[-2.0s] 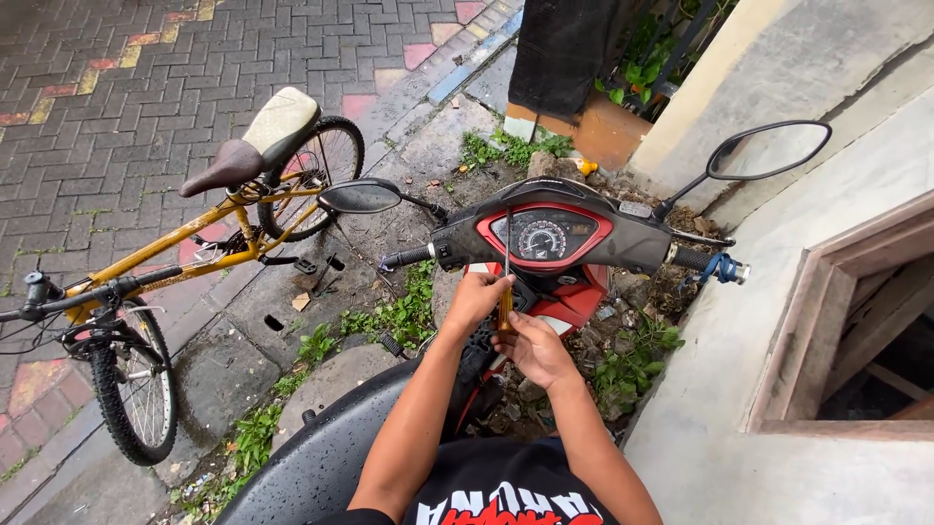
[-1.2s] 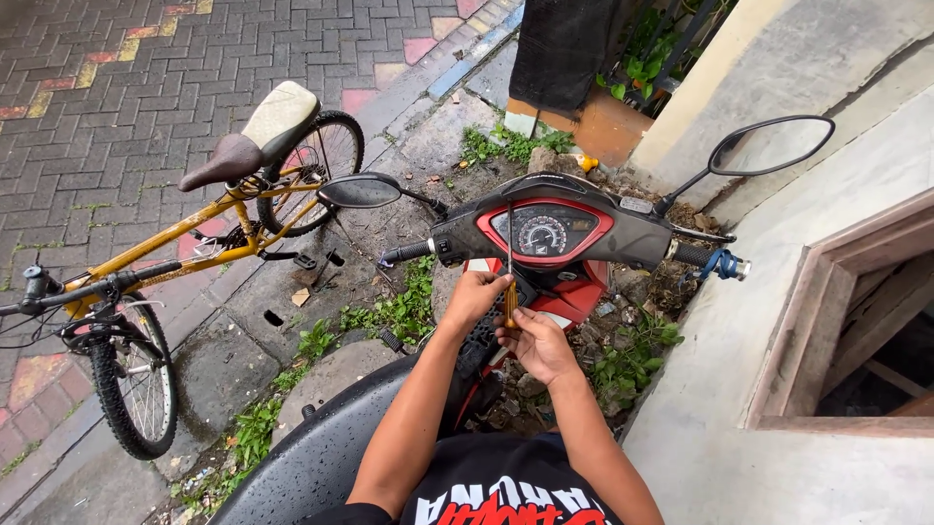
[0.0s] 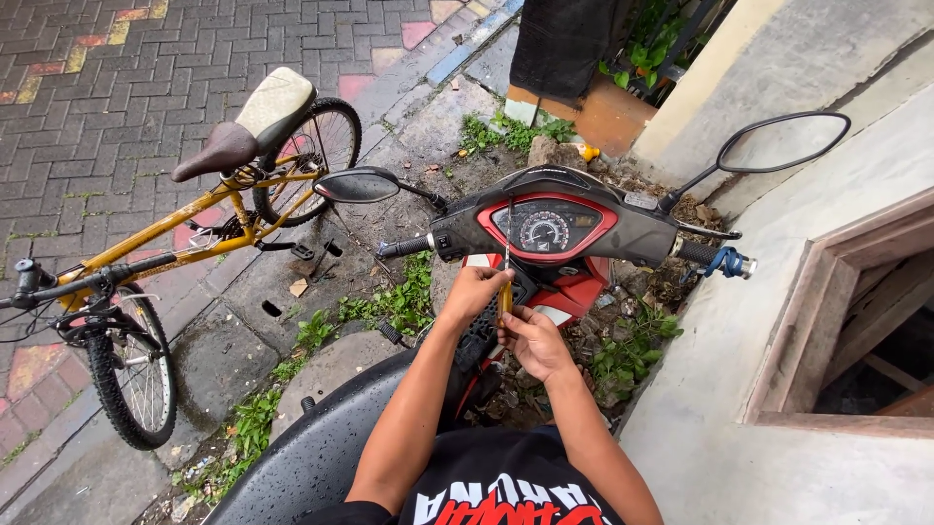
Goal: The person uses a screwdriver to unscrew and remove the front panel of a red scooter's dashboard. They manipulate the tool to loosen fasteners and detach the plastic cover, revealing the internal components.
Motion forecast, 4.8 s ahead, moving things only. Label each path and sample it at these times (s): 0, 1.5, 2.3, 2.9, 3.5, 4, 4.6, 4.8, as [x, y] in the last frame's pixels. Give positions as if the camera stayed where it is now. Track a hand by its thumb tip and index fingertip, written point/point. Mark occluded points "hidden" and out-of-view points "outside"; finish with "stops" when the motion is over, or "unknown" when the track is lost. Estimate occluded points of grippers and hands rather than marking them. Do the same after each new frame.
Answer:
right hand: [503, 316]/[503, 312] [509, 317]/[506, 311] [511, 315]/[502, 312] [511, 316]/[504, 313] [514, 309]/[505, 311] [513, 309]/[504, 309] [520, 304]/[506, 307] [513, 308]/[512, 305]

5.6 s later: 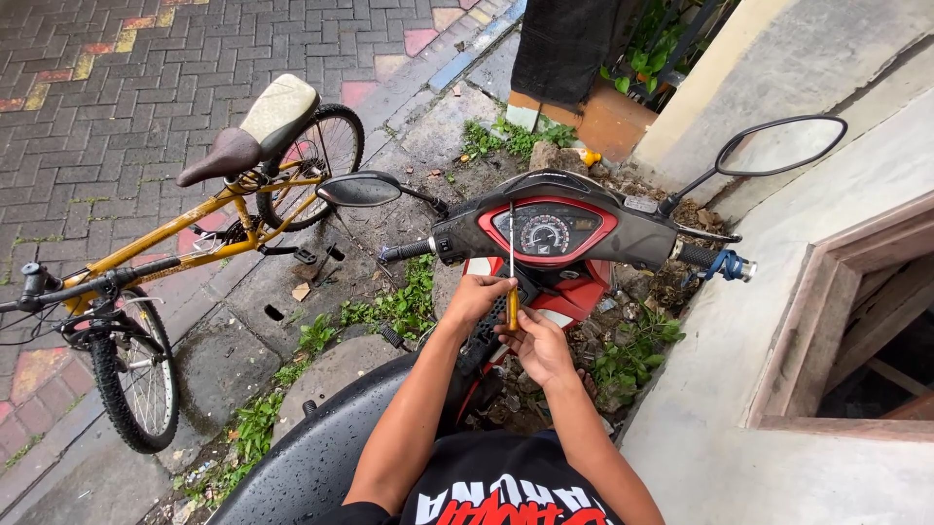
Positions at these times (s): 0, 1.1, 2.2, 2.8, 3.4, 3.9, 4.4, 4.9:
left hand: [514, 284]/[511, 286] [529, 268]/[527, 278] [513, 262]/[516, 272] [518, 265]/[521, 269] [509, 252]/[512, 260] [496, 249]/[502, 254] [494, 236]/[495, 235] [493, 203]/[489, 189]
right hand: [519, 312]/[513, 307] [526, 304]/[516, 296] [515, 304]/[507, 301] [534, 296]/[523, 300] [524, 283]/[504, 285] [521, 285]/[531, 271] [519, 271]/[510, 274] [517, 275]/[511, 265]

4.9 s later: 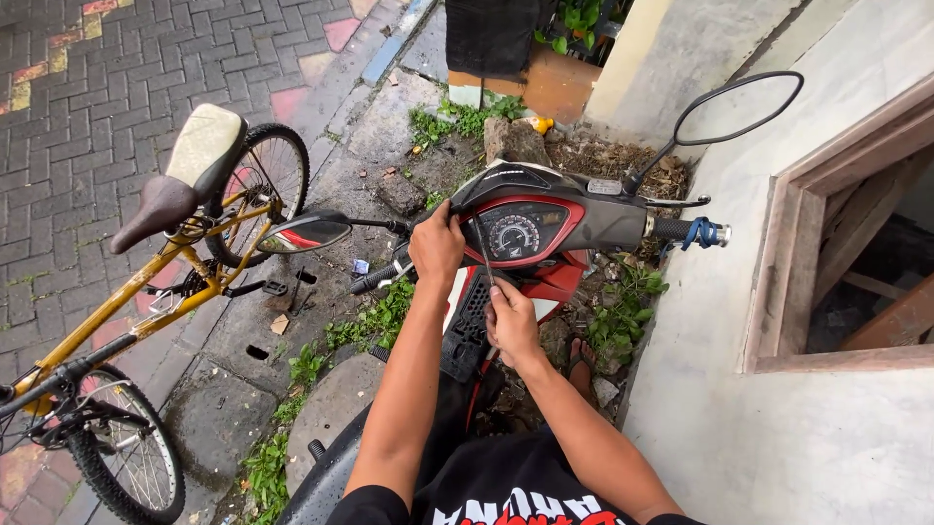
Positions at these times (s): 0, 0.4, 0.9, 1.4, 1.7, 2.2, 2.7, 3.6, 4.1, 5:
yellow-handled screwdriver: [489, 274] [497, 277] [498, 279] [543, 320] [613, 323] [615, 342] [614, 333] [677, 147] [643, 109] [631, 121]
left hand: [455, 218]/[448, 203] [453, 220]/[451, 206] [453, 222]/[452, 209] [450, 222]/[449, 213] [454, 227]/[446, 212] [470, 316]/[478, 311] [477, 316]/[491, 317] [573, 237]/[588, 210] [568, 233]/[586, 214] [567, 231]/[586, 214]
right hand: [496, 289]/[487, 277] [499, 287]/[491, 282] [510, 283]/[491, 282] [548, 325]/[536, 322] [608, 341]/[599, 327] [610, 362]/[603, 347] [613, 377]/[609, 347] [685, 139]/[681, 123] [664, 78]/[647, 53] [648, 86]/[634, 71]

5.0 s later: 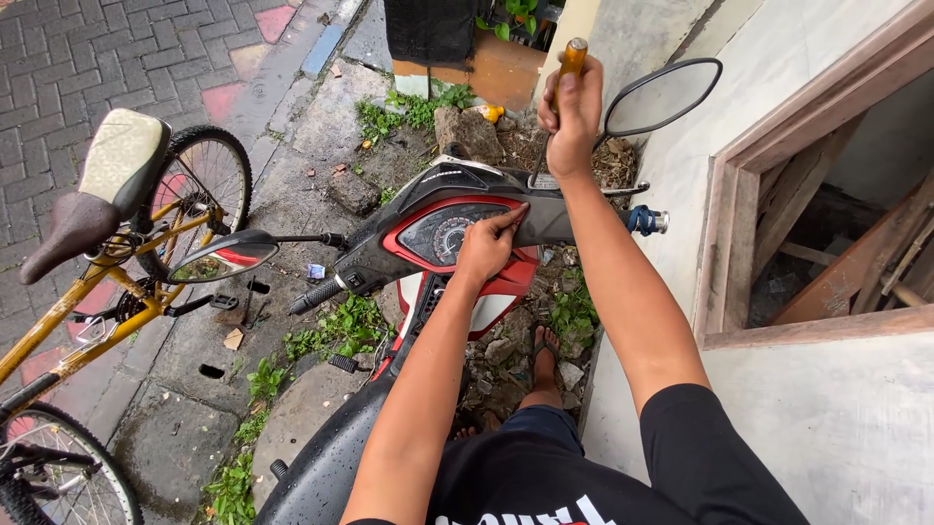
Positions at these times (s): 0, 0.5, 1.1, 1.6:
right hand: [568, 76]/[554, 60] [550, 60]/[537, 69] [560, 59]/[525, 83] [551, 63]/[547, 73]

